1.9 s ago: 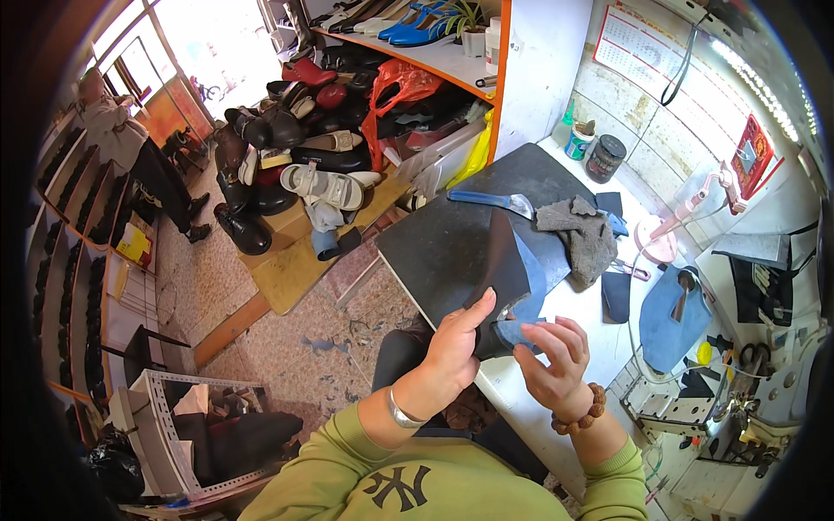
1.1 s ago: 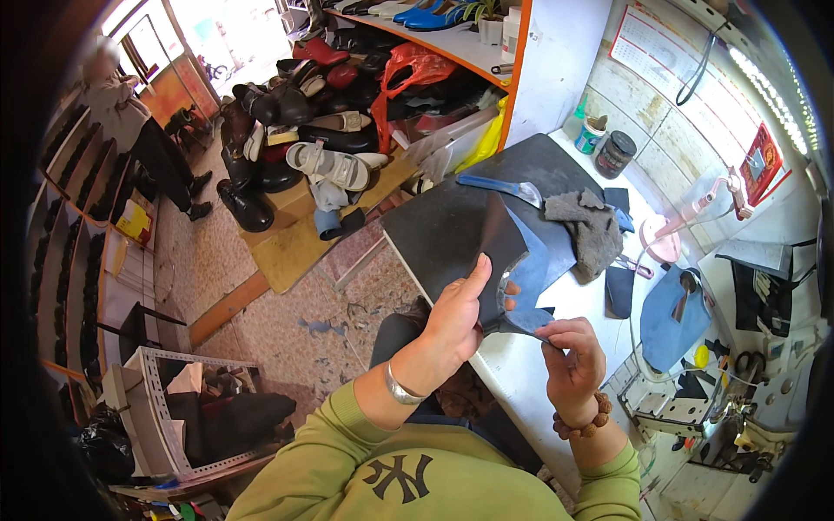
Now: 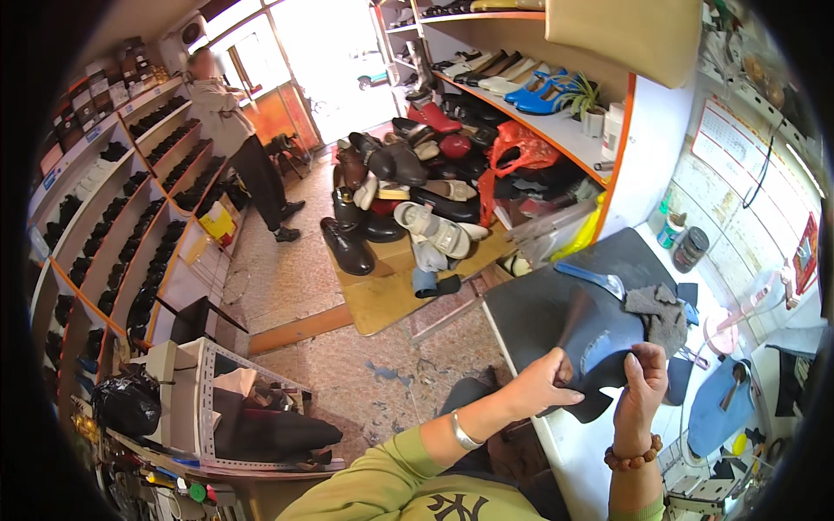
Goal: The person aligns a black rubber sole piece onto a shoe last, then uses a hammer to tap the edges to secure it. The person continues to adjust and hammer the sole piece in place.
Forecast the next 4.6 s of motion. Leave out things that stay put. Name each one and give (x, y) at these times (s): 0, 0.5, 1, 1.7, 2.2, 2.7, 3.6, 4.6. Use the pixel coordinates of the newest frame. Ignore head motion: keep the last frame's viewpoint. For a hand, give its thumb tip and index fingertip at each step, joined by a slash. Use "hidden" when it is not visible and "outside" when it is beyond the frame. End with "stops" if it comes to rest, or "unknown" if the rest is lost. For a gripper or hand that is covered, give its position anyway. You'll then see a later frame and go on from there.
black and blue leather shoe upper: (597, 346) (600, 348) (603, 344) (602, 338) (602, 339) (598, 342) (589, 323) (594, 336)
left hand: (582, 399)/(564, 374) (586, 400)/(584, 363) (583, 362)/(581, 369) (583, 369)/(589, 350) (580, 366)/(586, 358) (578, 376)/(577, 369) (578, 386)/(584, 366) (577, 363)/(581, 352)
right hand: (630, 357)/(635, 348) (627, 358)/(629, 355) (623, 354)/(624, 349) (613, 349)/(615, 345) (609, 355)/(611, 350) (606, 364)/(607, 359) (600, 363)/(598, 353) (600, 367)/(611, 364)

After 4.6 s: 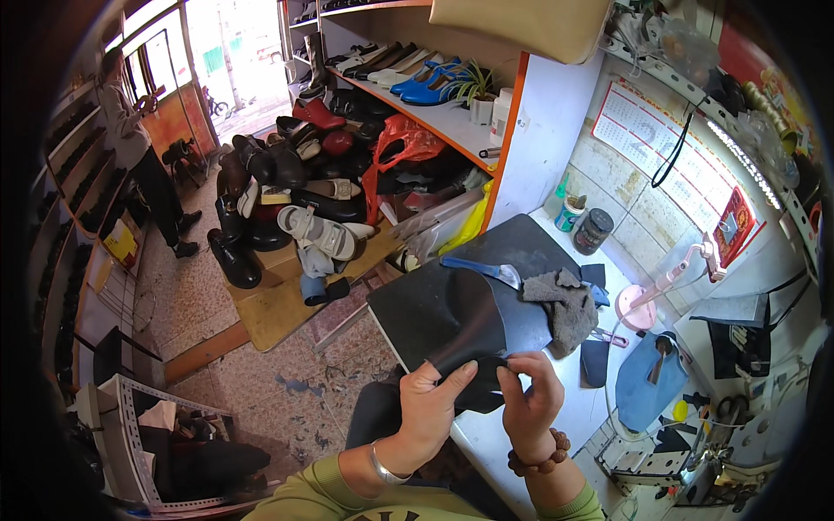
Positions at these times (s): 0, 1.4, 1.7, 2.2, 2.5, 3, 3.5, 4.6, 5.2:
black and blue leather shoe upper: (486, 336) (504, 366) (505, 381) (471, 361) (455, 358) (454, 375) (450, 374) stops
left hand: (472, 366)/(475, 353) (481, 378)/(478, 361) (484, 368)/(498, 351) (442, 332)/(450, 318) (446, 320)/(452, 308) (438, 372)/(445, 343) (441, 357)/(450, 344) (416, 313)/(423, 325) (423, 358)/(439, 328)
right hand: (499, 368)/(510, 364) (532, 355)/(522, 335) (548, 391)/(549, 356) (459, 420)/(456, 398) (488, 353)/(476, 331) (473, 382)/(474, 377) (472, 374)/(467, 360) (477, 354)/(469, 337) (476, 357)/(470, 337)

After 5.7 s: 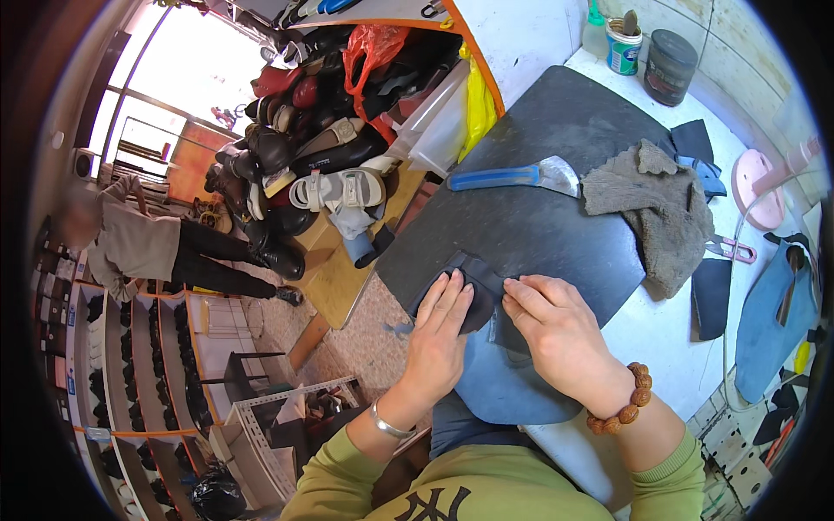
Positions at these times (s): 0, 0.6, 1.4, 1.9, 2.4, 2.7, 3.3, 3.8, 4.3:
black and blue leather shoe upper: (495, 339) (494, 345) (504, 352) (504, 352) (490, 358) (485, 355) (501, 371) stops
left hand: (459, 328)/(470, 287) (454, 324)/(480, 287) (471, 327)/(488, 321) (467, 328)/(489, 320) (479, 349)/(482, 312) (480, 334)/(468, 287) (409, 303)/(408, 307) (522, 421)/(514, 415) (495, 393)/(470, 396)
right hand: (524, 327)/(515, 299) (526, 322)/(502, 295) (524, 318)/(498, 295) (523, 320)/(500, 296) (516, 350)/(506, 314) (508, 363)/(507, 341) (637, 471)/(649, 461) (491, 486)/(474, 487) (445, 484)/(425, 473)

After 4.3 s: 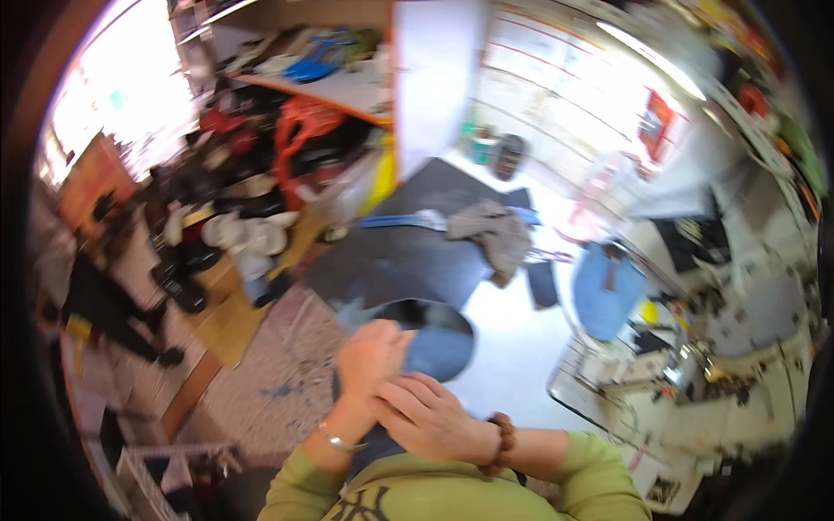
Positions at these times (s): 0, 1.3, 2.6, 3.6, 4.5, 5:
wooden-handled cobbler's hammer: (611, 268) (611, 268) (610, 259) (427, 275) stops
blue leather piece with black reverse: (607, 293) (607, 293) (637, 281) (625, 304) stops
left hand: (411, 338)/(394, 343) (384, 339)/(376, 350) (403, 329)/(405, 292) (401, 318)/(382, 293) (399, 312)/(380, 286) (396, 315)/(376, 288)
right hand: (392, 420)/(377, 401) (562, 281)/(586, 269) (614, 283)/(622, 276) (441, 309)/(452, 296) (447, 308)/(457, 293) (438, 309)/(452, 296)

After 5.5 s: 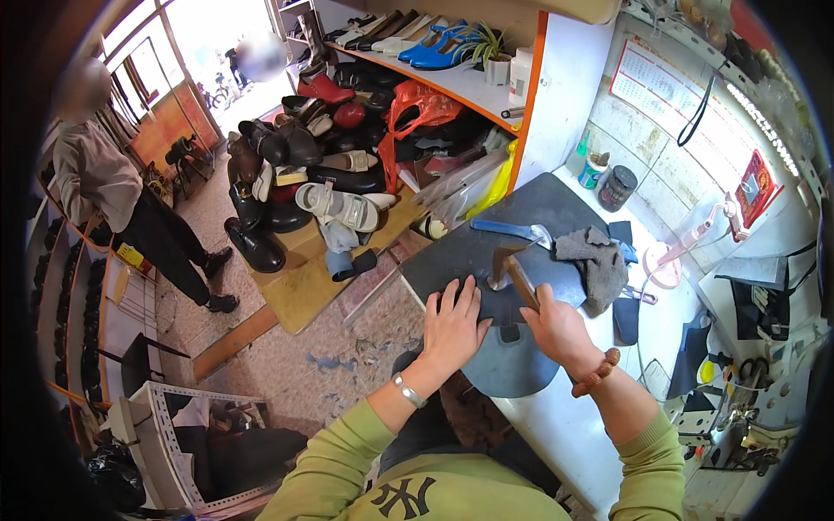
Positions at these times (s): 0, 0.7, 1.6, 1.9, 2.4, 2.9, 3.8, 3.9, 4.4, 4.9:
black and blue leather shoe upper: (504, 336) (504, 339) (500, 340) (505, 337) (498, 337) (457, 389) (470, 278) (469, 278) (483, 289) (497, 283)
wooden-handled cobbler's hammer: (519, 276) (540, 307) (507, 281) (549, 298) (611, 359) (625, 372) (598, 372) (585, 364) (523, 324) (541, 332)
left hand: (486, 321)/(477, 290) (485, 320)/(478, 289) (486, 323)/(480, 304) (488, 312)/(489, 283) (498, 309)/(500, 290) (420, 370)/(436, 290) (505, 347)/(479, 306) (499, 346)/(480, 309) (466, 311)/(464, 280) (496, 294)/(489, 274)
right hand: (523, 312)/(542, 304) (536, 346)/(554, 341) (516, 310)/(534, 306) (542, 335)/(559, 331) (592, 388)/(593, 384) (607, 394)/(605, 399) (581, 401)/(585, 399) (571, 393)/(577, 392) (530, 359)/(550, 352) (543, 366)/(559, 359)

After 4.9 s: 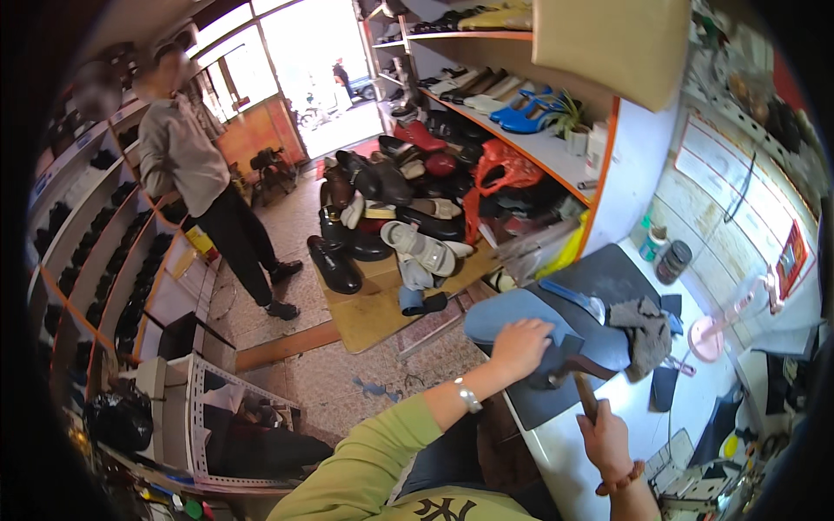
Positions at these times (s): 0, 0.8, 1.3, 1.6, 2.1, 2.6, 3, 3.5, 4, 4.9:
black and blue leather shoe upper: (554, 339) (566, 335) (546, 349) (549, 352) (548, 351) (561, 326) (567, 347) (566, 327) (548, 319) (543, 317)
wooden-handled cobbler's hammer: (584, 388) (640, 410) (565, 369) (552, 352) (560, 371) (600, 370) (629, 387) (619, 382) (586, 359) (582, 322)
left hand: (551, 348)/(548, 329) (538, 357)/(527, 358) (518, 382)/(503, 356) (519, 384)/(492, 348) (531, 413)/(537, 399) (544, 369)/(543, 340) (565, 371)/(561, 355) (549, 321)/(539, 313) (532, 309)/(523, 302) (544, 360)/(531, 297)
right hand: (579, 419)/(595, 414) (618, 439)/(623, 436) (559, 407)/(577, 400) (550, 388)/(568, 383) (564, 403)/(582, 400) (590, 407)/(608, 406) (614, 417)/(619, 413) (603, 411)/(616, 409) (580, 391)/(598, 389) (576, 355)/(594, 353)

